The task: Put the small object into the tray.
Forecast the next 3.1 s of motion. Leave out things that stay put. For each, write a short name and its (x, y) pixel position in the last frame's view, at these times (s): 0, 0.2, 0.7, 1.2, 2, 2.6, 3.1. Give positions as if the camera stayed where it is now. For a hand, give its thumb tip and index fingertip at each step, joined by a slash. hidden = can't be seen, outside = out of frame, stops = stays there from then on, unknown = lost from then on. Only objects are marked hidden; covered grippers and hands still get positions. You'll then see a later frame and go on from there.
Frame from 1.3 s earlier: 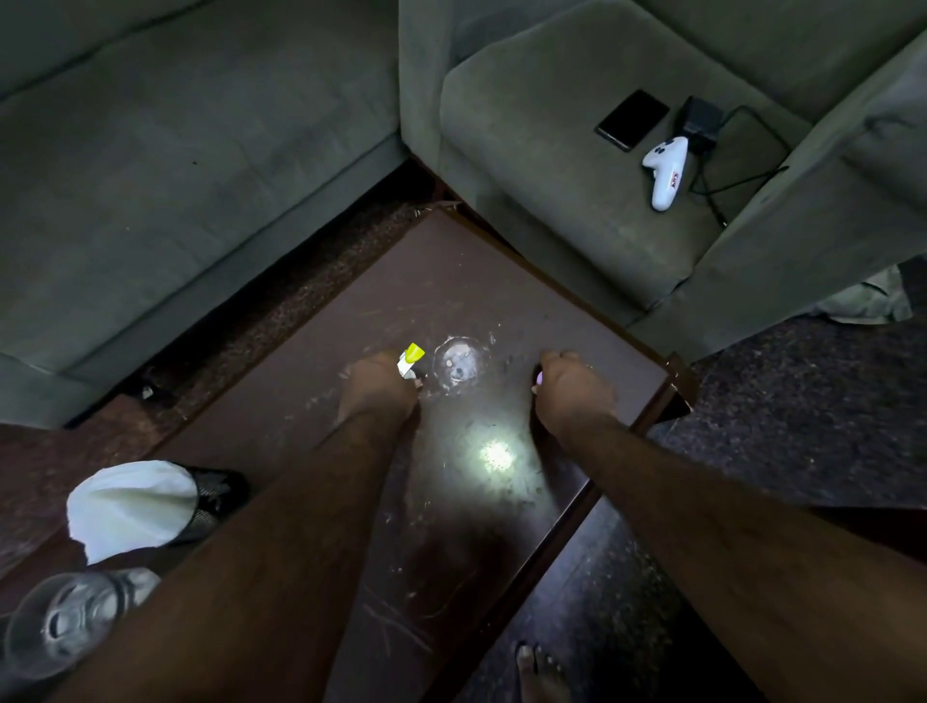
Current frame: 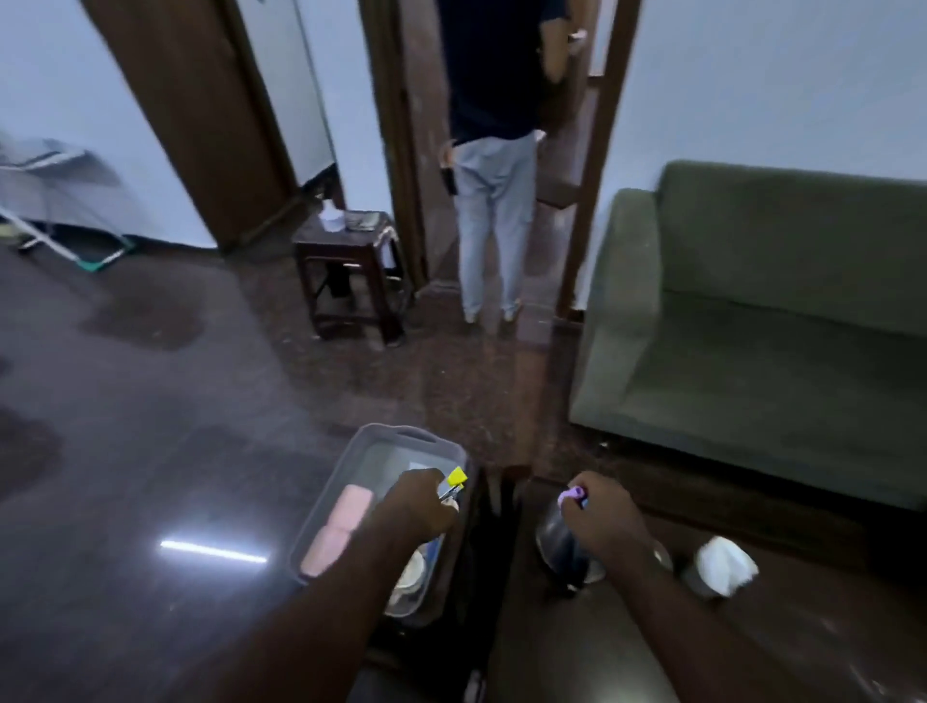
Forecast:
small white tube with yellow cap: (452, 483) (379, 463) (377, 436) (388, 437) (395, 452) (389, 464) hidden
small bottle with purple cap: (574, 496) (479, 477) (401, 449) stops
left hand: (450, 506)/(442, 498) (373, 483)/(371, 475) (373, 447)/(370, 437) (380, 446)/(379, 444) (387, 458)/(383, 453) (377, 465)/(375, 460) (375, 466)/(371, 455)
right hand: (570, 497)/(572, 504) (472, 477)/(472, 483) (396, 444)/(400, 447) (388, 453)/(390, 450) (394, 474)/(399, 465) (401, 470)/(400, 465) (392, 470)/(390, 467)

